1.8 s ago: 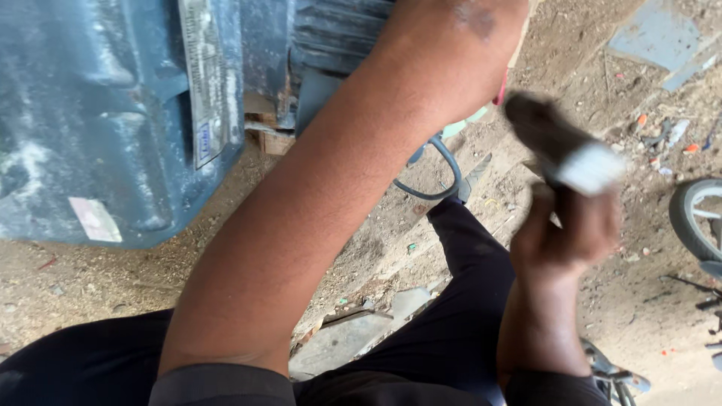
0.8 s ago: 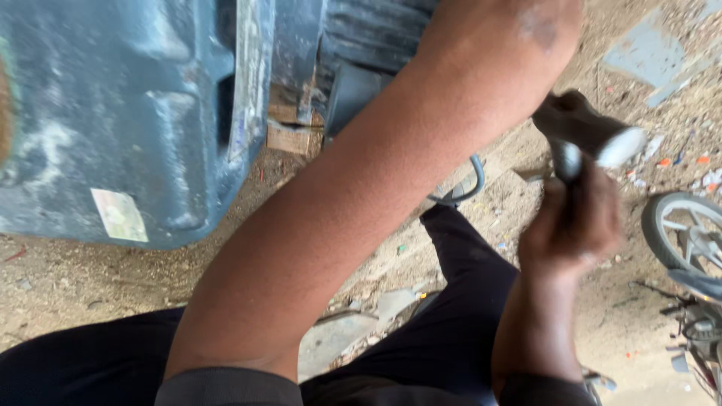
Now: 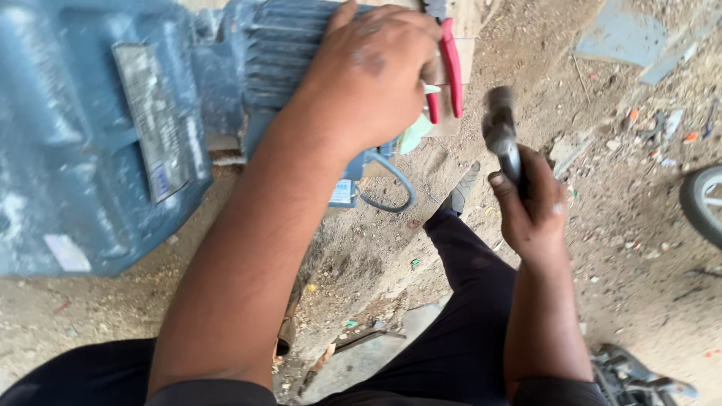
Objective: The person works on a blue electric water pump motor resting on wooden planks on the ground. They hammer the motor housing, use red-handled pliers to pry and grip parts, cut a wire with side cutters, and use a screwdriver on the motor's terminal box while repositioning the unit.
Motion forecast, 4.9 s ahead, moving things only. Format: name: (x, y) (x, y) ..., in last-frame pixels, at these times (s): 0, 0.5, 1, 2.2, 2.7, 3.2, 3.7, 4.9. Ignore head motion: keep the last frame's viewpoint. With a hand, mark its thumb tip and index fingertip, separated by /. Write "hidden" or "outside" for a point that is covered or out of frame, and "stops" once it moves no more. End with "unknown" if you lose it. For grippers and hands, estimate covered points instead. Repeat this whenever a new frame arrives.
ball-peen hammer: (511, 164) (555, 161) (529, 95) (554, 94) (528, 96) (519, 111) (504, 172) (511, 105)
left hand: (414, 75)/(428, 70) (425, 44)/(430, 36) (455, 47)/(453, 51) (451, 42)/(448, 27) (447, 49)/(440, 34) (441, 49)/(439, 31) (426, 50)/(423, 40) (434, 44)/(432, 32)
right hand: (496, 179)/(510, 158) (537, 163)/(552, 137) (530, 105)/(549, 92) (525, 110)/(544, 92) (531, 99)/(552, 94) (521, 121)/(544, 113) (490, 183)/(496, 155) (513, 120)/(527, 77)

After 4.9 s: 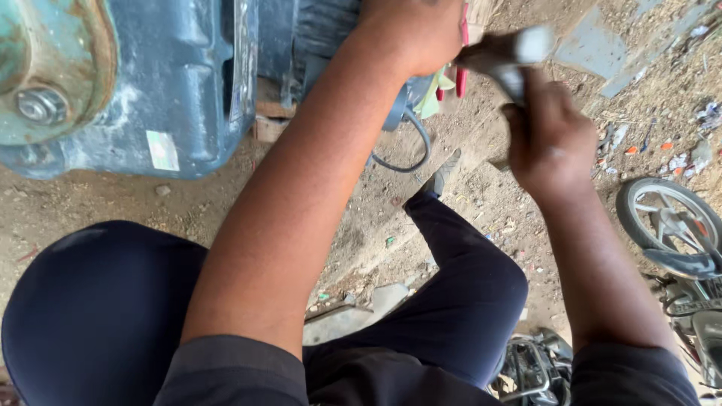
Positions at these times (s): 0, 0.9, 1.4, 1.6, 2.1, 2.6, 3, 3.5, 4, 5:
ball-peen hammer: (514, 88) (501, 89) (514, 91) (510, 90) (498, 88) (504, 88) (501, 90) (513, 92) (495, 94) (494, 119)
left hand: (448, 27)/(447, 15) (451, 19)/(449, 2) (446, 17)/outside (446, 21)/outside (442, 25)/(441, 14) (446, 27)/(445, 15) (442, 30)/(441, 16) (439, 25)/(438, 21) (448, 25)/(445, 14) (436, 32)/(436, 27)
right hand: (514, 101)/(532, 64) (503, 107)/(520, 74) (499, 108)/(516, 73) (498, 108)/(516, 72) (501, 108)/(516, 71) (499, 104)/(517, 68) (502, 104)/(522, 70) (497, 107)/(516, 75) (493, 109)/(510, 78) (503, 115)/(506, 91)

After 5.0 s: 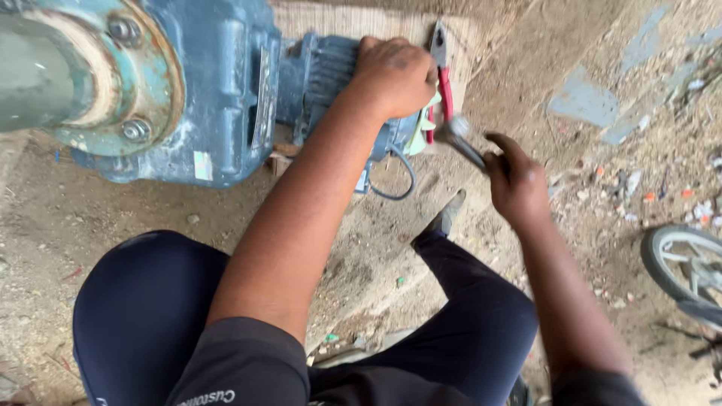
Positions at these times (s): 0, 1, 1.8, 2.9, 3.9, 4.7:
ball-peen hammer: (478, 159) (469, 170) (453, 159) (469, 12) (487, 54) hidden
red-handled pliers: (442, 81) (442, 81) (442, 81) (442, 81) (465, 180) (465, 178)
left hand: (424, 90)/(426, 86) (405, 160)/(406, 137) (395, 129)/(408, 103) (383, 147)/(405, 94) (378, 142)/(405, 86) (377, 144)/(402, 91)
right hand: (486, 155)/(487, 136) (447, 167)/(446, 173) (434, 165)/(444, 163) (437, 62)/(452, 37) (465, 213)/(459, 204) (466, 195)/(452, 195)

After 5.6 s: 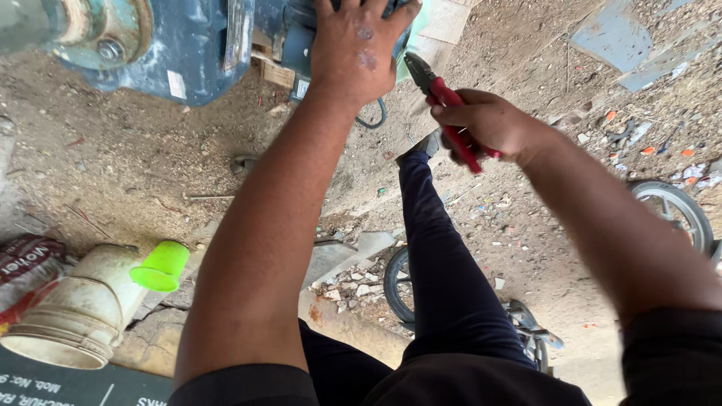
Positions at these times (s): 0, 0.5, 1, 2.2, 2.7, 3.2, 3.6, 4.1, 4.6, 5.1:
red-handled pliers: (444, 104) (448, 93) (438, 124) (424, 112) (443, 99) (436, 125) (405, 128) (384, 118) (395, 106) (400, 118)
left hand: (379, 60)/outside (401, 56)/(408, 10) unknown
right hand: (434, 112)/(432, 112) (433, 110)/(462, 107) (451, 153)/(433, 140) (425, 100)/(416, 125) (418, 109)/(437, 111) (447, 156)/(431, 144) (415, 169)/(406, 157) (386, 146)/(375, 142) (417, 100)/(396, 119) (411, 111)/(388, 128)

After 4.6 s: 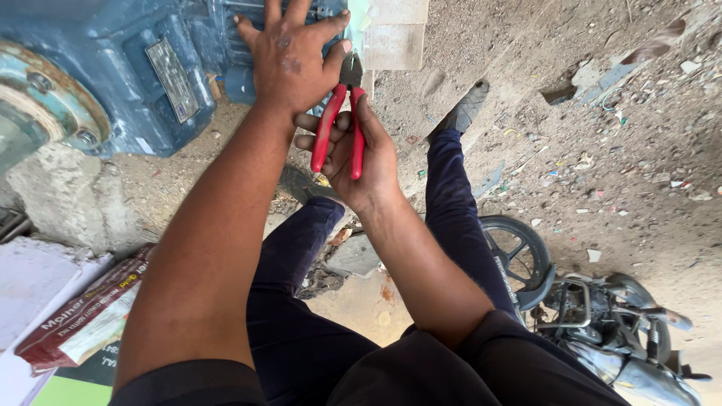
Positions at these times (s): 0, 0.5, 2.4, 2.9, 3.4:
red-handled pliers: (344, 111) (359, 118) (407, 105) (465, 123) (386, 119)
left hand: (343, 48)/(344, 20) (346, 47)/(345, 21) (357, 36)/(350, 18) (358, 35)/(351, 26) (352, 32)/(350, 17)
right hand: (367, 99)/(345, 124) (367, 109)/(350, 130) (404, 114)/(411, 125) (455, 151)/(469, 149) (381, 138)/(381, 139)

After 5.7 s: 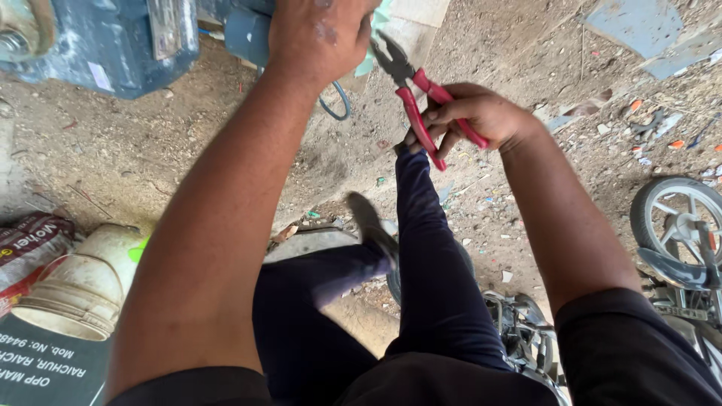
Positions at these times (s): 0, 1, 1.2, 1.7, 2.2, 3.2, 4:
red-handled pliers: (421, 96) (461, 134) (468, 109) (459, 99) (462, 84) (424, 74) (423, 67)
left hand: (366, 24)/(369, 7) (392, 22)/outside (391, 19)/outside outside (403, 78)/(414, 79) (403, 46)/(420, 50) (403, 43)/(436, 11)
right hand: (438, 115)/(419, 114) (452, 159)/(459, 159) (468, 146)/(473, 144) (465, 139)/(466, 133) (476, 120)/(487, 110) (471, 80)/(458, 101) (469, 64)/(441, 92)

